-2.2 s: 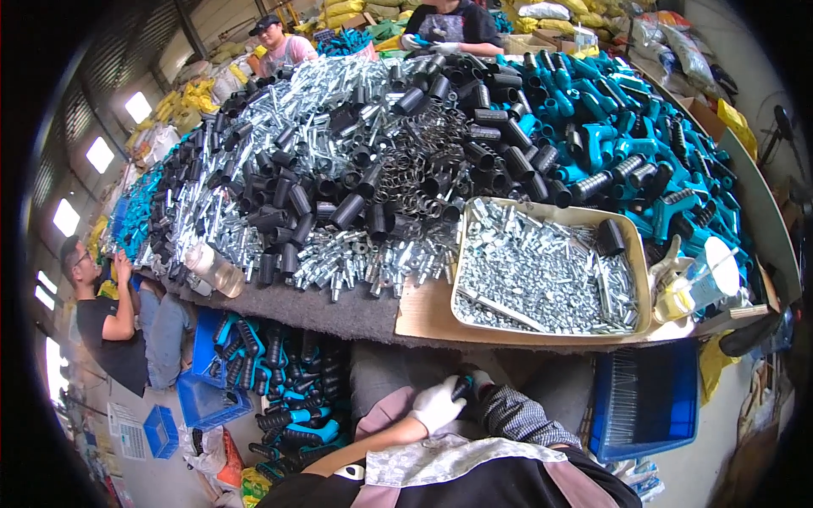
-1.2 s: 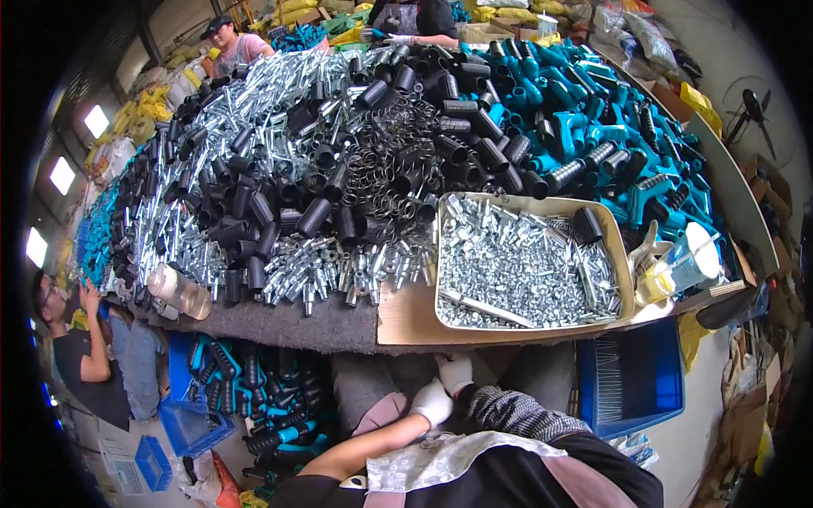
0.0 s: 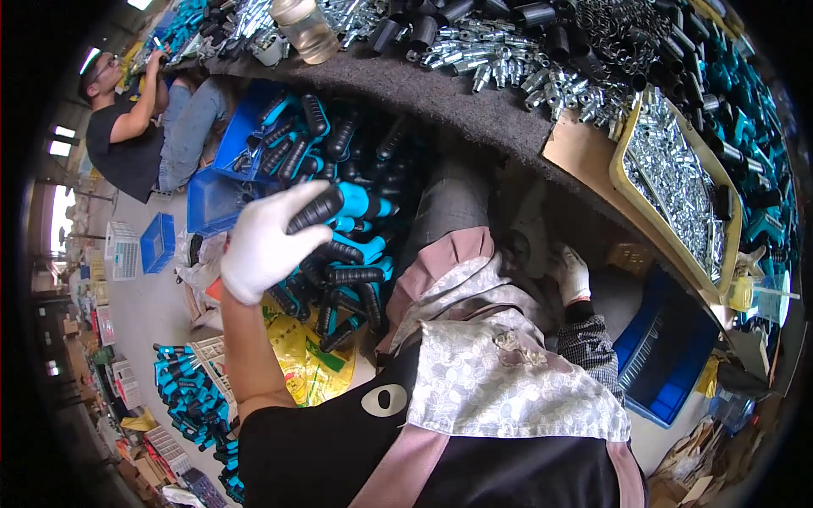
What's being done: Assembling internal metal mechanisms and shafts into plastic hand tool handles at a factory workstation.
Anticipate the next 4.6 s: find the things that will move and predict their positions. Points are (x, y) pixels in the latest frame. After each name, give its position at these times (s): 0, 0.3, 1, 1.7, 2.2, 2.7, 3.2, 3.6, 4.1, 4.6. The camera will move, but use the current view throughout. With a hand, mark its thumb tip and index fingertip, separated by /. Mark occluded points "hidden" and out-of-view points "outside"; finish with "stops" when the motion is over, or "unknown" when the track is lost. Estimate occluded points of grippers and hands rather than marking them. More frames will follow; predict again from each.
teal tool handle with black grip: (333, 204) (352, 216) (423, 258) stops
metal sleeve tube: hidden hidden hidden hidden hidden hidden (568, 132) (569, 124) (573, 136) (579, 245)
metal piston shaft: hidden hidden hidden hidden hidden hidden hidden hidden (579, 33) (573, 220)
left hand: (324, 231)/(322, 184) (337, 233)/(333, 203) (358, 271)/(343, 229) (472, 117)/(474, 92) outside outside (597, 75)/(597, 68) outside outside (560, 168)/(552, 166)
right hand: (564, 247)/(557, 242) (567, 251)/(558, 246) (540, 246)/(531, 241) (650, 197)/(640, 182) (538, 148)/(534, 136) (540, 144)/(531, 131) (559, 137)/(552, 132) (567, 128)/(550, 127) (561, 158)/(557, 153) (559, 256)/(580, 225)

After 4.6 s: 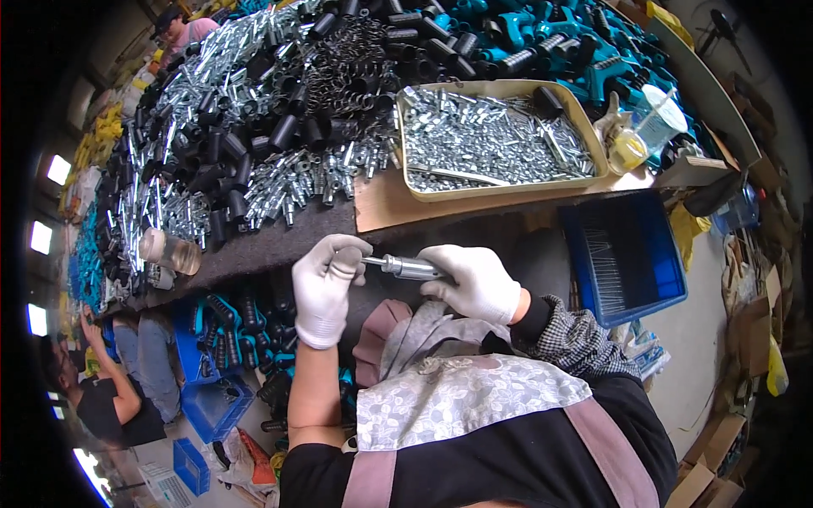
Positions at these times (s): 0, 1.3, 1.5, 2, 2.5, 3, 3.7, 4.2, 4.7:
metal sleeve tube: (434, 271) (453, 286) (464, 290) (468, 311) (466, 309) (468, 298) (405, 271) (397, 278) (409, 308)
metal piston shaft: (399, 267) (408, 279) (424, 292) (438, 317) (439, 320) (440, 309) (388, 302) (381, 309) (377, 330)
coil spring: hidden (472, 288) (484, 287) (483, 308) (478, 304) (481, 292) (413, 252) (407, 258) (426, 295)
thin pin with metal head: hidden hidden hidden hidden hidden hidden (440, 296) (419, 303) (477, 270)
left hand: (351, 249)/(357, 244) (406, 282)/(390, 242) (432, 305)/(430, 274) (451, 322)/(452, 305) (452, 327)/(449, 308) (459, 315)/(454, 296) (410, 300)/(398, 277) (396, 306)/(390, 282) (398, 331)/(391, 310)
right hand: (427, 291)/(423, 256) (477, 298)/(469, 279) (482, 300)/(473, 281) (562, 241)/(561, 235) (567, 205)/(564, 202) (587, 214)/(589, 211) (446, 302)/(435, 288) (432, 306)/(428, 302) (493, 268)/(489, 263)

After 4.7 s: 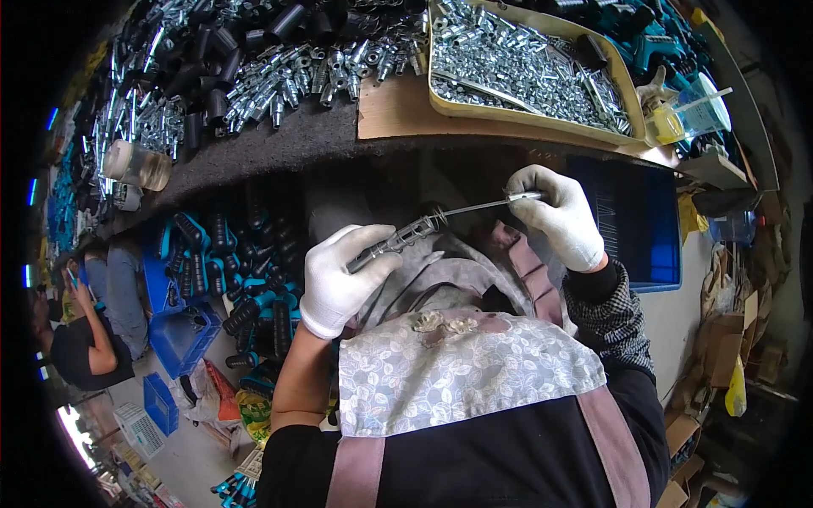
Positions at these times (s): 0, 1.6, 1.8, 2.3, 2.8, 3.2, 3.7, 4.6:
metal sleeve tube: (409, 235) (428, 254) (432, 233) (427, 230) (422, 222) (406, 205) (414, 197) (415, 183)
metal piston shaft: (367, 257) (387, 270) (384, 259) (392, 249) (386, 241) (373, 225) (380, 215) (384, 200)
coil spring: (431, 222) (448, 247) (451, 222) (446, 221) (442, 214) (426, 195) (433, 189) (429, 177)
thin pin with metal head: (495, 203) (463, 238) hidden hidden hidden hidden hidden hidden
left hand: (392, 261)/(386, 234) (411, 275)/(412, 248) (410, 260)/(405, 234) (410, 252)/(403, 228) (397, 244)/(395, 225) (391, 229)/(383, 208) (396, 222)/(388, 202) (399, 206)/(393, 188)
right hand: (515, 204)/(510, 198) (456, 251)/(461, 225) (483, 239)/(470, 210) (467, 238)/(452, 218) (461, 223)/(440, 225) outside outside outside

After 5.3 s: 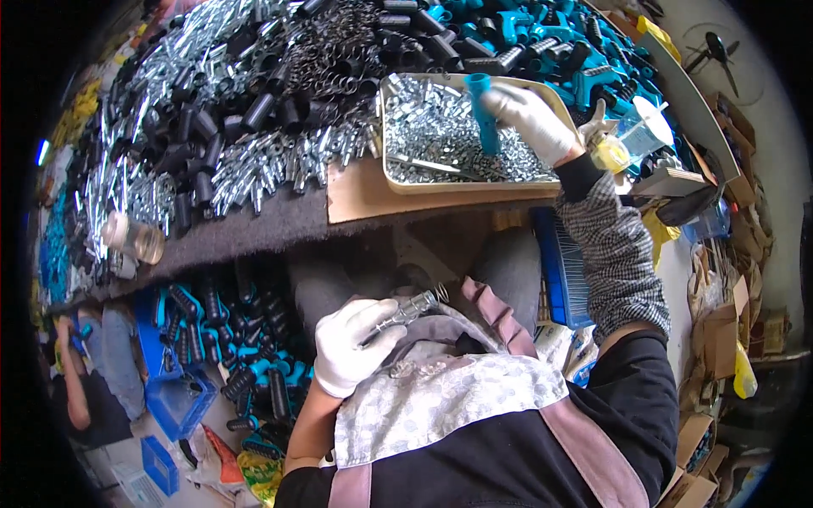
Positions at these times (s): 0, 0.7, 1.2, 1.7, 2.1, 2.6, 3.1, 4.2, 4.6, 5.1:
metal sleeve tube: (415, 306) (401, 298) hidden hidden hidden hidden hidden hidden hidden hidden
metal piston shaft: (384, 325) (366, 319) hidden hidden hidden hidden hidden hidden hidden hidden
coil spring: (434, 296) (417, 288) hidden hidden hidden hidden hidden hidden hidden hidden
teal plastic handle shell: (484, 114) (461, 271) (428, 325) (419, 324) (434, 294) (421, 293) (400, 304) (433, 302) (458, 313) (453, 299)
left hand: (399, 329)/(392, 308) (383, 318)/(376, 296) (414, 352)/(409, 317) (433, 336)/(431, 296) (425, 317)/(423, 280) (412, 316)/(408, 286) (408, 314)/(404, 286) (424, 325)/(419, 293) (450, 335)/(442, 304) (445, 325)/(436, 293)
right hand: (479, 102)/(473, 97) (482, 265)/(472, 253) (440, 322)/(429, 301) (431, 317)/(419, 291) (499, 133)/(496, 130) (468, 184)/(460, 173) (426, 298)/(421, 289) (480, 149)/(486, 140) (493, 146)/(498, 134) (519, 123)/(515, 121)

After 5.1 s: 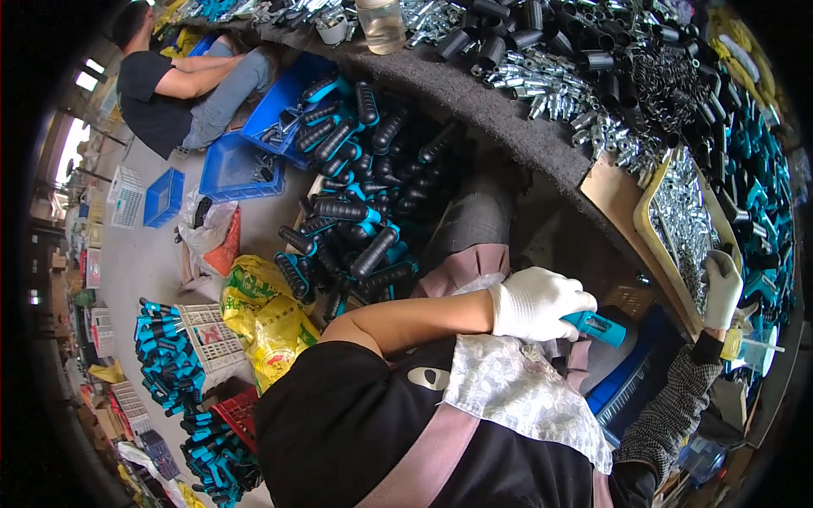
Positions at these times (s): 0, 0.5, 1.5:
teal plastic handle shell: (594, 326) (571, 310) (571, 305)
left hand: (570, 338)/(587, 311) (556, 317)/(606, 273) (551, 316)/(605, 279)
right hand: (712, 260)/(709, 256) (584, 299)/(587, 289) (581, 312)/(586, 301)

